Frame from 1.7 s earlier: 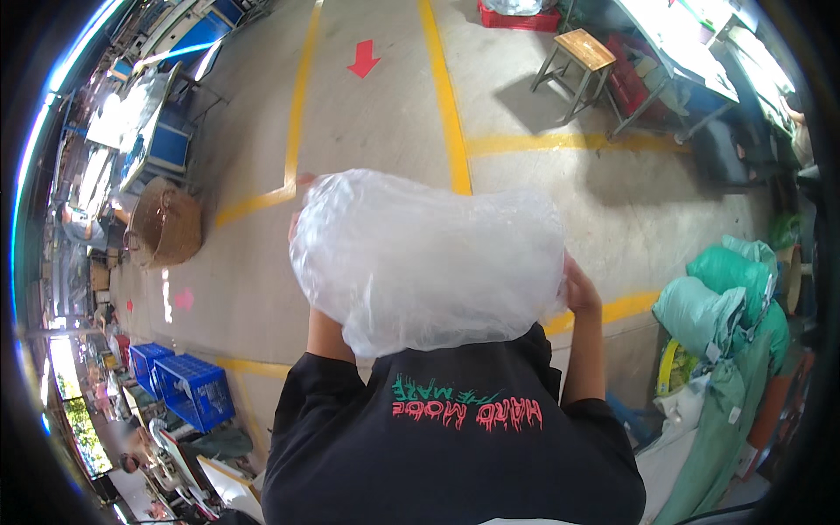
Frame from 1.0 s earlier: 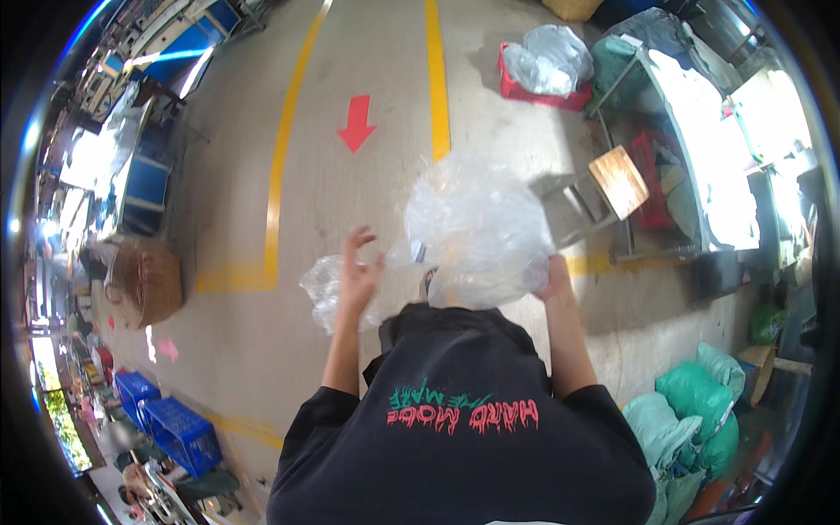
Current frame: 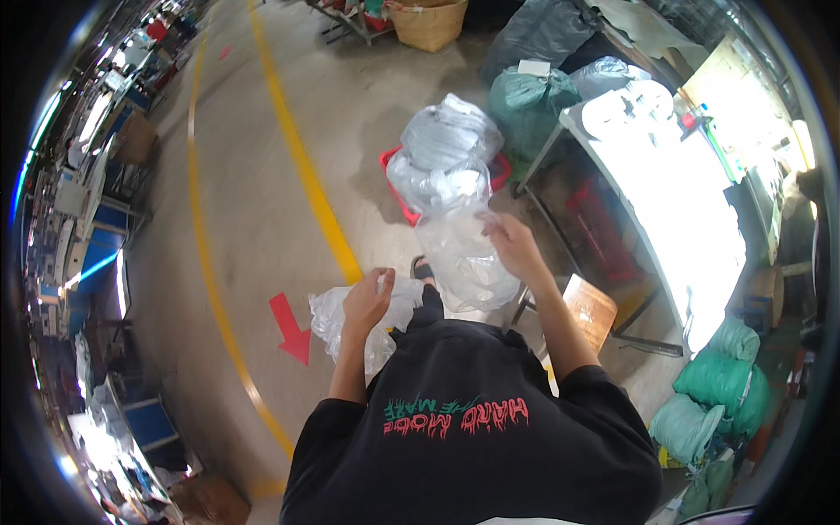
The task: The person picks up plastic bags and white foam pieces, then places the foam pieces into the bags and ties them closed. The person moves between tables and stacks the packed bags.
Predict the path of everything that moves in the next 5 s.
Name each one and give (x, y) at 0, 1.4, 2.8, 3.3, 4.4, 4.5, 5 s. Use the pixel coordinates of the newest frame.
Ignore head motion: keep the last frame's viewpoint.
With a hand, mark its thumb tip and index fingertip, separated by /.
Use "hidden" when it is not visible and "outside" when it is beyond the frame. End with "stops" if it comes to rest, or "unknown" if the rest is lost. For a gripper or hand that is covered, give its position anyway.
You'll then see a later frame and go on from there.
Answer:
clear plastic bag: (466, 260) (446, 186) (438, 207) (434, 176) (429, 137) (431, 128) (422, 76)
clear plastic bag: (354, 322) (433, 205) (411, 234) (428, 196) (379, 163) (377, 150) (360, 83)
large stack of white foam pieces: hidden (463, 120) (463, 120) (471, 119) (493, 56) stops
left hand: (395, 276)/(383, 272) (452, 197)/(453, 204) (438, 219)/(434, 233) (440, 185)/(440, 188) (404, 145)/(395, 147) (408, 128)/(402, 135) (434, 75)/(421, 88)
right hand: (487, 229)/(478, 221) (456, 115)/(464, 114) (452, 126)/(444, 111) (454, 135)/(443, 120) (503, 48)/(509, 45) (518, 35)/(523, 36) (529, 31)/(522, 35)

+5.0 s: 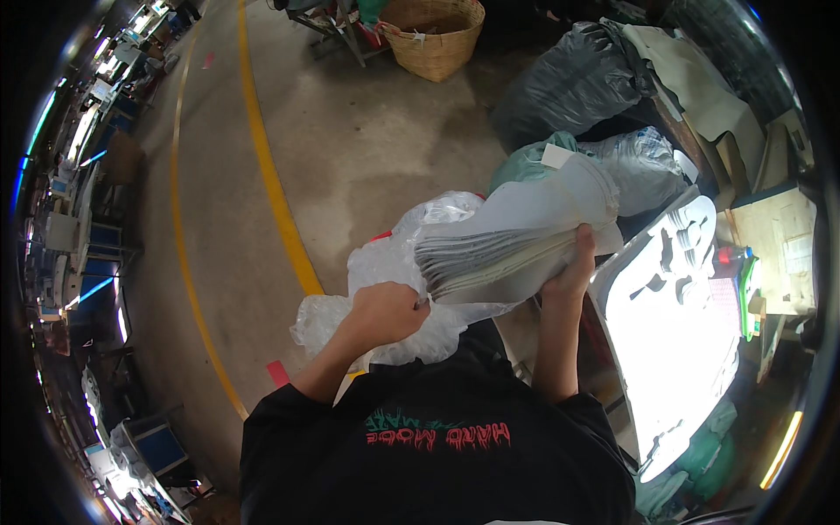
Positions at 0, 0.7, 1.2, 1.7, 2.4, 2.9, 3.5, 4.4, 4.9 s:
clear plastic bag: (407, 295) (363, 275) (359, 278) (308, 325) (372, 281) (376, 287) (396, 312) (365, 317) (522, 338)
clear plastic bag: (322, 324) (297, 315) (297, 338) (309, 386) (332, 373) (324, 392) (339, 408) (345, 428) (484, 442)
large stack of white foam pieces: (518, 239) (514, 280) (515, 271) (482, 288) (509, 298) (528, 261) (555, 238) (523, 294) (610, 384)
left hand: (423, 306)/(405, 313) (365, 297)/(385, 286) (385, 328)/(394, 269) (389, 314)/(401, 264) (382, 329)/(392, 258) (395, 376)/(399, 293) (398, 389)/(403, 302) (390, 378)/(430, 314) (535, 387)/(556, 380)
right hand: (582, 227)/(568, 203) (591, 276)/(573, 236) (584, 276)/(574, 240) (537, 296)/(536, 247) (590, 287)/(573, 249) (621, 265)/(600, 233) (662, 279)/(649, 232) (549, 320)/(565, 273) (578, 399)/(624, 372)

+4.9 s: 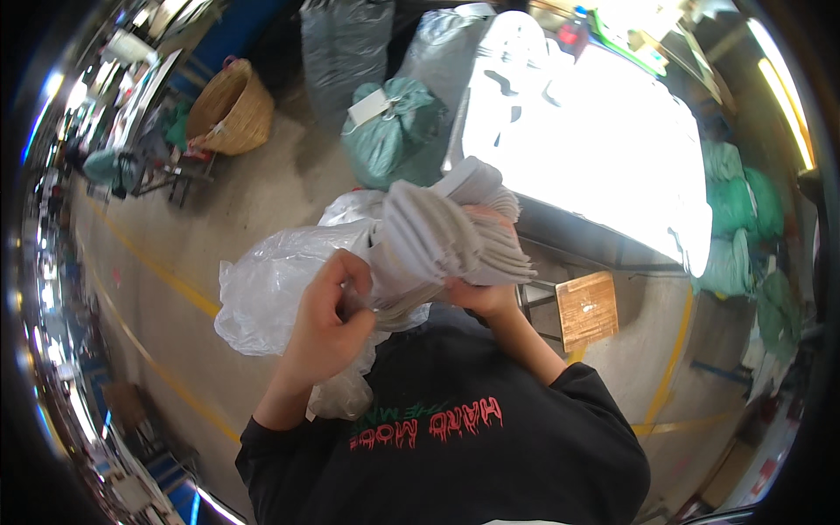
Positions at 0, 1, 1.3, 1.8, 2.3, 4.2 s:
clear plastic bag: (282, 282) (569, 233) (560, 240) (563, 233) (557, 226) (584, 192)
clear plastic bag: (344, 385) (518, 245) (507, 249) (514, 238) (518, 233) (544, 203)
large stack of white foam pieces: (427, 243) (569, 183) (547, 204) (558, 183) (564, 175) (598, 174)
small stack of white foam pieces: (492, 236) (629, 156) (628, 139) (649, 118) (647, 188) (647, 188)
left hand: (362, 307)/(361, 287) (538, 180)/(537, 177) (519, 180)/(517, 176) (527, 180)/(533, 176) (544, 175)/(532, 175) (580, 202)/(592, 178)
right hand: (442, 280)/(465, 215) (598, 184)/(595, 153) (601, 172)/(601, 140) (637, 129)/(640, 116) (598, 220)/(598, 196) (622, 173)/(621, 173)

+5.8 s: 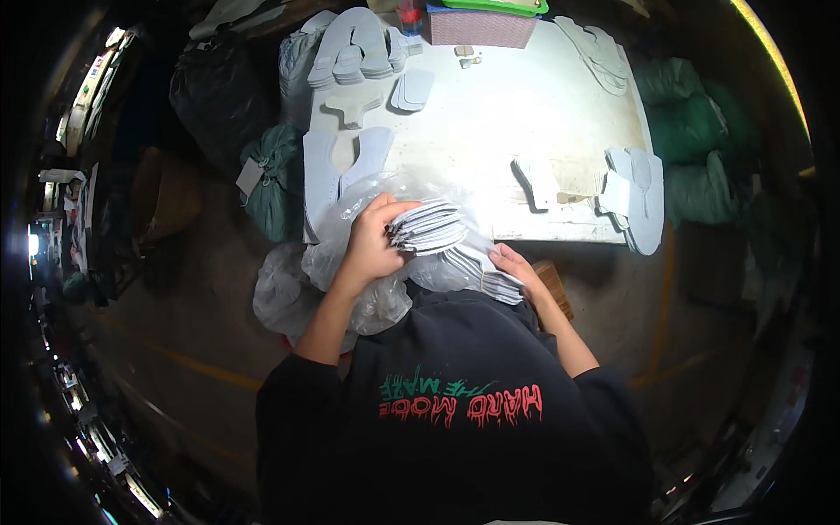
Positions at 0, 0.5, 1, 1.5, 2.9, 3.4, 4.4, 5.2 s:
clear plastic bag: (440, 249) (448, 205) (458, 162) (481, 125) (442, 181) (440, 173) (439, 174) (439, 181)
clear plastic bag: (370, 295) (394, 275) (399, 289) (392, 240) (366, 241) (364, 240) (363, 238) (369, 241)
large stack of white foam pieces: (446, 243) (436, 197) (433, 169) (448, 141) (455, 171) stops
small stack of white foam pieces: (535, 181) (535, 181) (535, 181) (535, 181) (495, 259) (476, 233) (468, 231) hidden
left hand: (418, 241)/(421, 207) (410, 214)/(407, 184) (413, 222)/(401, 195) (397, 180)/(403, 136) (451, 227)/(475, 202) (451, 237)/(481, 203) (454, 215)/(477, 180) (471, 254)/(486, 227)
right hand: (490, 249)/(487, 254) (538, 185)/(535, 188) (522, 64)/(524, 79) (617, 109)/(602, 106) (508, 279)/(503, 242) (505, 232)/(515, 228) (498, 227)/(492, 198) (502, 252)/(508, 242)

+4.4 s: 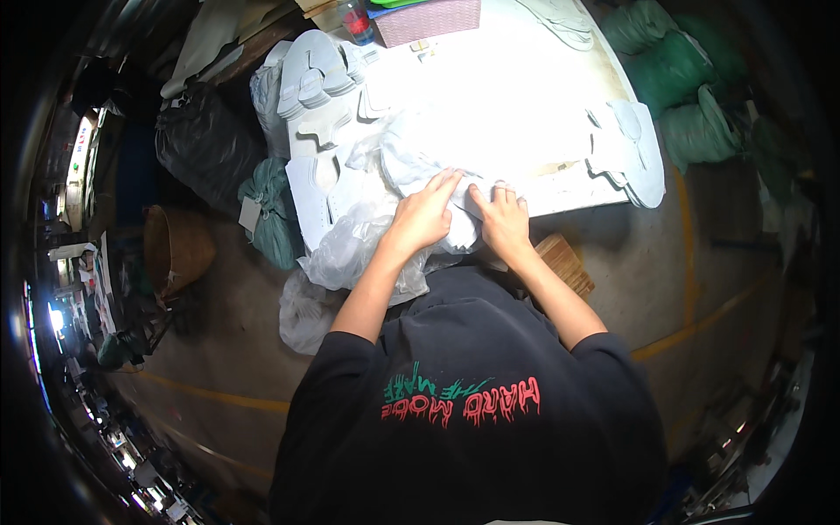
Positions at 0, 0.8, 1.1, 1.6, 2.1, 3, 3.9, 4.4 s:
clear plastic bag: (430, 171) (431, 177) (433, 180) (471, 200) stops
clear plastic bag: (357, 252) (362, 254) (363, 257) (429, 266) (447, 322) (420, 255) (444, 267) (438, 255)
left hand: (441, 210)/(456, 171) (465, 246)/(474, 216) (478, 238)/(477, 229) (434, 189)/(435, 192) (315, 189)/(363, 194) (311, 197)/(315, 150) (376, 170)/(393, 161) (456, 178)/(467, 154)
right hand: (491, 212)/(477, 184) (501, 236)/(505, 225) (529, 227)/(537, 233) (534, 215)/(538, 232) (666, 175)/(636, 165) (495, 118)/(455, 111) (416, 203)/(413, 177) (434, 177)/(426, 177)

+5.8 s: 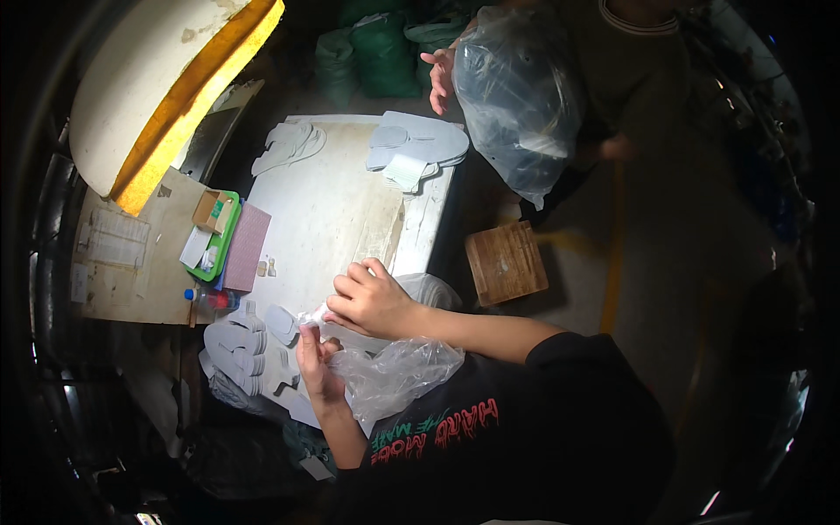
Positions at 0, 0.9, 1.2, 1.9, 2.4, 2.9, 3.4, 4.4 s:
clear plastic bag: (391, 371) (343, 365) (387, 378) (389, 374) (396, 379) (395, 379) (391, 378) (399, 368)
left hand: (305, 327)/(322, 317) (269, 328)/(278, 330) (313, 330)/(325, 327) (295, 325)/(306, 311) (313, 315)/(318, 302) (327, 328)/(323, 325) (315, 335)/(324, 322) (335, 326)/(324, 331)
right hand: (332, 319)/(341, 307) (344, 338)/(347, 333) (310, 315)/(320, 309) (321, 315)/(320, 310) (324, 335)/(319, 325) (322, 310)/(319, 322) (328, 327)/(319, 331) (339, 328)/(341, 320)

